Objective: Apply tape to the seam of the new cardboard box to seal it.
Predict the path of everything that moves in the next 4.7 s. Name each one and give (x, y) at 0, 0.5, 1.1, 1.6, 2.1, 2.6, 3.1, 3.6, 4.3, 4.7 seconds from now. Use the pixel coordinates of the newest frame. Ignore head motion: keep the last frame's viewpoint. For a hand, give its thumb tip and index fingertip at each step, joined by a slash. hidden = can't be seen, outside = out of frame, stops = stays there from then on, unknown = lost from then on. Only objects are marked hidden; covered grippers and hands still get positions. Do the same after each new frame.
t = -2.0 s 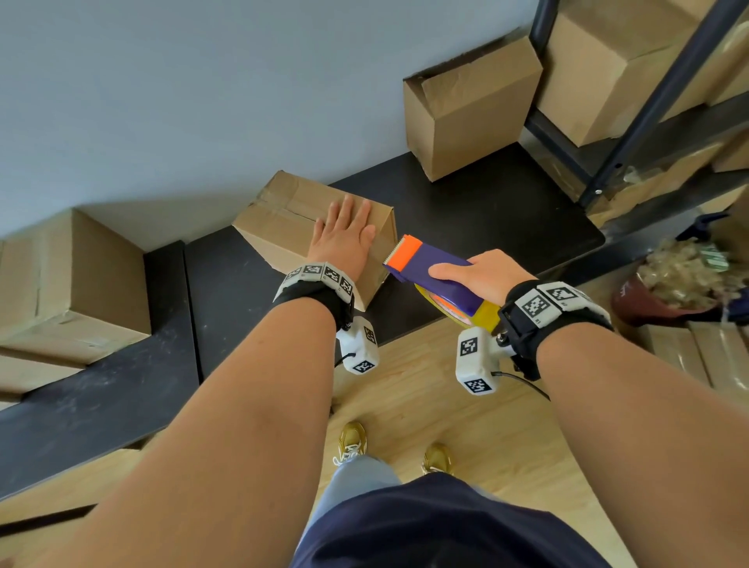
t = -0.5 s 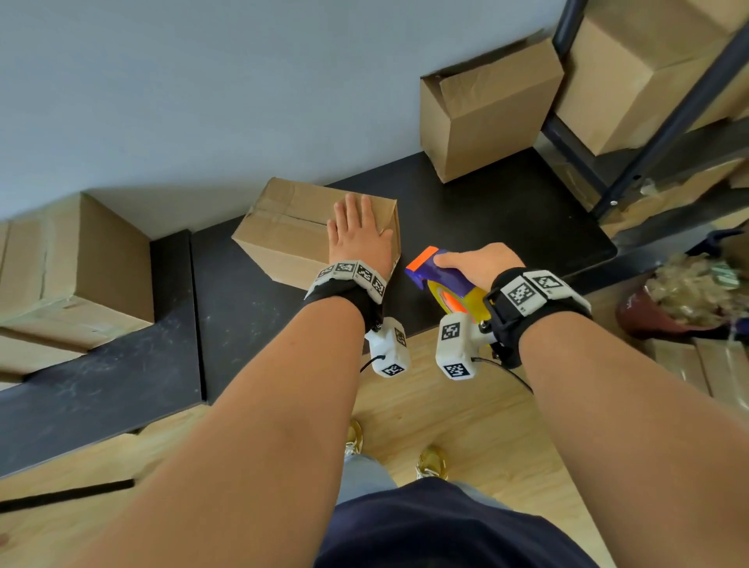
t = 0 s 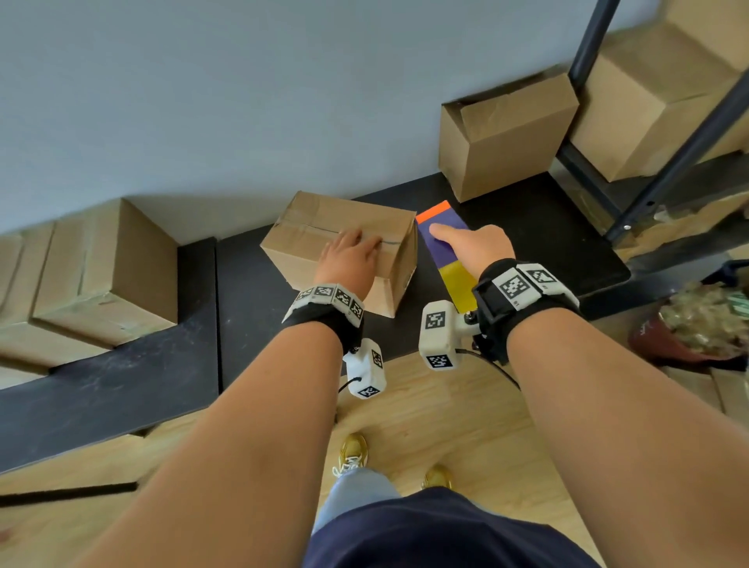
small closed cardboard box: (339, 246) (344, 243) (330, 241) (326, 226) (327, 232) (314, 217) stops
orange and purple tape dispenser: (451, 252) (385, 204) (336, 210) (356, 188) (377, 208) (419, 225) (439, 232) (442, 242) (441, 219) (398, 185)
left hand: (374, 244)/(379, 233) (317, 241)/(318, 211) (309, 229)/(308, 214) (303, 244)/(299, 235) (306, 215)/(311, 224) (363, 178)/(372, 201) (379, 224)/(388, 227) (376, 226)/(385, 227) (347, 151)/(348, 166) (330, 145)/(327, 158)
right hand: (435, 222)/(461, 236) (370, 201)/(394, 218) (330, 214)/(347, 219) (349, 183)/(368, 202) (367, 177)/(391, 208) (414, 196)/(427, 223) (436, 201)/(446, 229) (436, 212)/(449, 237) (431, 180)/(456, 206) (393, 155)/(416, 169)

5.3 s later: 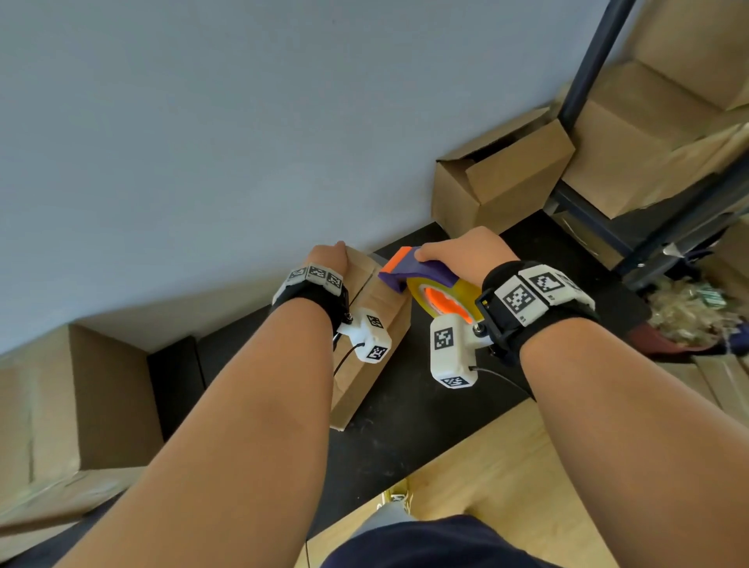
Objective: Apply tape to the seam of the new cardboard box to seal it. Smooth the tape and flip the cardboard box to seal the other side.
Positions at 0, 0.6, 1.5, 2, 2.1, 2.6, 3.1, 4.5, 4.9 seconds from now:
small closed cardboard box: (365, 322) (344, 328) (338, 330) (331, 328) (329, 327) (329, 327) (331, 326) (326, 335) (322, 337)
orange and purple tape dispenser: (431, 285) (434, 288) (485, 324) (465, 322) (464, 317) (473, 326) (484, 314) (486, 335) (486, 335)
left hand: (328, 252)/(330, 253) (364, 272)/(368, 275) (389, 267)/(367, 262) (406, 282)/(359, 253) (405, 282)/(359, 253) (403, 281)/(360, 252) (412, 291)/(360, 255) (398, 361)/(386, 299) (382, 311)/(385, 291)
right hand: (418, 253)/(445, 265) (422, 258)/(450, 271) (473, 300)/(498, 308) (452, 295)/(480, 303) (452, 292)/(479, 299) (461, 291)/(468, 303) (473, 313)/(490, 317) (445, 329)/(439, 327) (411, 318)/(404, 324)

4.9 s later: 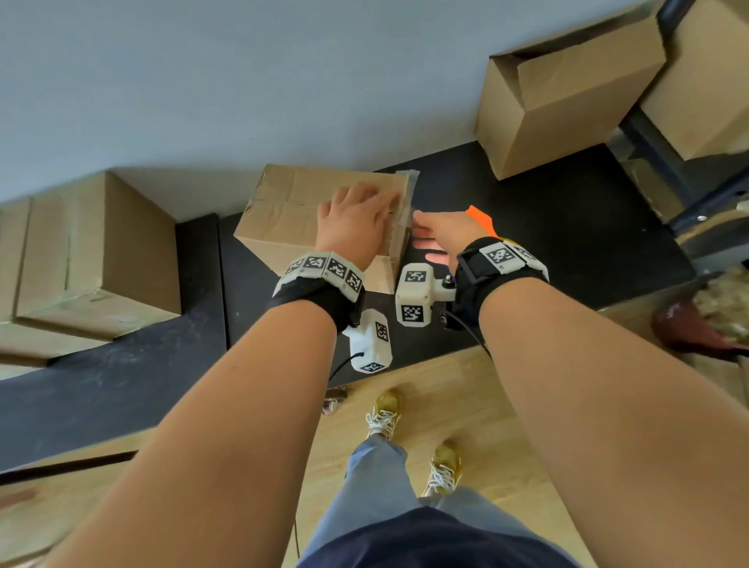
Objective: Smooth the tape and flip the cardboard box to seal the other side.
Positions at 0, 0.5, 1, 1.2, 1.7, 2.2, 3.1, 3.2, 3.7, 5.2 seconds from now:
small closed cardboard box: (324, 223) (322, 221) (321, 221) (322, 223) (338, 210) (333, 212) (330, 227) stops
left hand: (385, 202)/(395, 186) (384, 214)/(394, 193) (384, 211)/(393, 191) (396, 215)/(393, 195) (361, 245)/(387, 226) (361, 240)/(374, 232) (284, 283)/(302, 265) (287, 281)/(302, 265) (294, 279)/(304, 266) (323, 267)/(305, 281)
right hand: (414, 217)/(408, 225) (408, 216)/(404, 228) (414, 221)/(415, 224) (436, 211)/(432, 203) (417, 212)/(414, 223) (400, 240)/(395, 243) (403, 237)/(379, 235) (400, 243)/(379, 236) (390, 249)/(383, 243) (380, 251)/(385, 251)

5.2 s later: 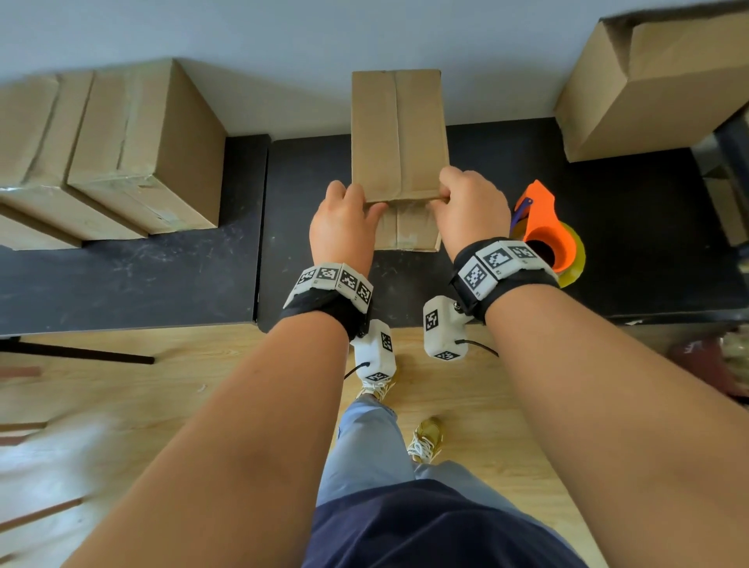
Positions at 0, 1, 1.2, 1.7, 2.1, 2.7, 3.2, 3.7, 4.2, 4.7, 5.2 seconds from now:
small closed cardboard box: (399, 158) (402, 157) (401, 161) (411, 150) (422, 154) (400, 169) (397, 172) (373, 188) (378, 215) stops
orange and purple tape dispenser: (547, 232) (547, 232) (547, 232) (547, 232) (547, 232) (547, 234) (549, 224) (542, 204) (537, 170) (507, 181) (512, 196)
left hand: (381, 202)/(359, 212) (351, 202)/(360, 203) (355, 208)/(358, 210) (473, 185)/(449, 177) (424, 220)/(425, 191) (433, 195)/(437, 168) (447, 187)/(436, 170) (427, 179)/(414, 179) (447, 85)/(462, 150) (432, 120)/(439, 128) (413, 65)/(401, 80)
right hand: (442, 199)/(448, 200) (457, 197)/(448, 198) (456, 202)/(446, 194) (535, 222)/(521, 206) (528, 226)/(510, 213) (500, 243)/(523, 250) (513, 230)/(522, 248) (547, 162)/(554, 198) (548, 114)/(530, 152) (507, 129)/(507, 168) (518, 144)/(533, 184)

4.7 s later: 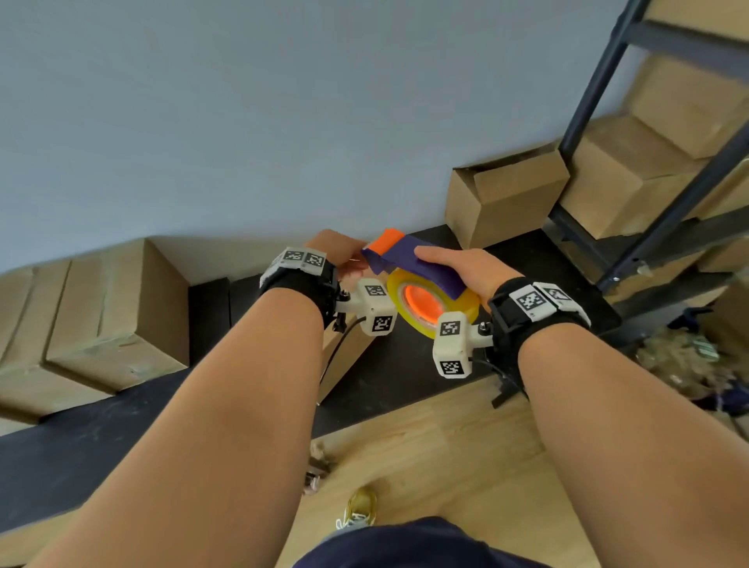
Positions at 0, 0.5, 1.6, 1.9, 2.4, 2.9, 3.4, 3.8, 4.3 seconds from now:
small closed cardboard box: (345, 340) (345, 340) (345, 340) (340, 303) (324, 299) (328, 299) (328, 301) (332, 300) (326, 296)
orange and purple tape dispenser: (419, 281) (425, 287) (387, 261) (390, 261) (396, 266) (443, 295) (450, 301) (449, 303) (435, 292)
left hand: (361, 249)/(366, 253) (338, 218)/(333, 228) (330, 242)/(335, 247) (326, 248)/(328, 242) (347, 255)/(352, 255) (352, 247)/(353, 259) (353, 261)/(351, 261) (370, 265)/(349, 248) (381, 275)/(345, 249)
right hand: (409, 252)/(419, 271) (420, 256)/(439, 277) (389, 245)/(418, 258) (390, 247)/(417, 261) (394, 250)/(419, 264) (434, 277)/(453, 294) (440, 284)/(454, 300) (432, 290)/(455, 304) (420, 281)/(442, 290)

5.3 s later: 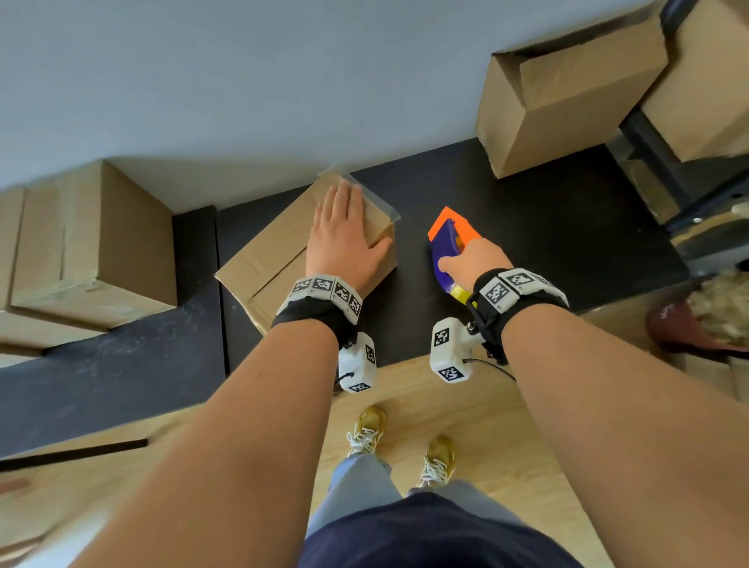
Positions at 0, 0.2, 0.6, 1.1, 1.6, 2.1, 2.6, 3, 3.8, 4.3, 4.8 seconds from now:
small closed cardboard box: (304, 252) (304, 251) (302, 248) (299, 217) (292, 228) (302, 219) (316, 230) (315, 230) (305, 225) (302, 225) (305, 219)
orange and purple tape dispenser: (454, 252) (454, 257) (448, 263) (408, 292) stops
left hand: (388, 232)/(353, 181) (384, 232)/(363, 200) (385, 231)/(367, 199) (339, 274)/(362, 248) (314, 294)/(340, 263) (297, 267)/(315, 256) (261, 264)/(282, 247) (267, 268)/(282, 250) (275, 268)/(287, 253) (305, 252)/(288, 256) (311, 259)/(290, 264)
right hand: (443, 258)/(460, 248) (427, 280)/(448, 275) (424, 300)/(446, 291) (440, 244)/(444, 244) (401, 198)/(388, 184) (394, 217)/(387, 233) (388, 237)/(370, 238) (383, 257)/(362, 252) (387, 243)/(368, 239) (343, 249)/(369, 241) (346, 246)/(366, 238)

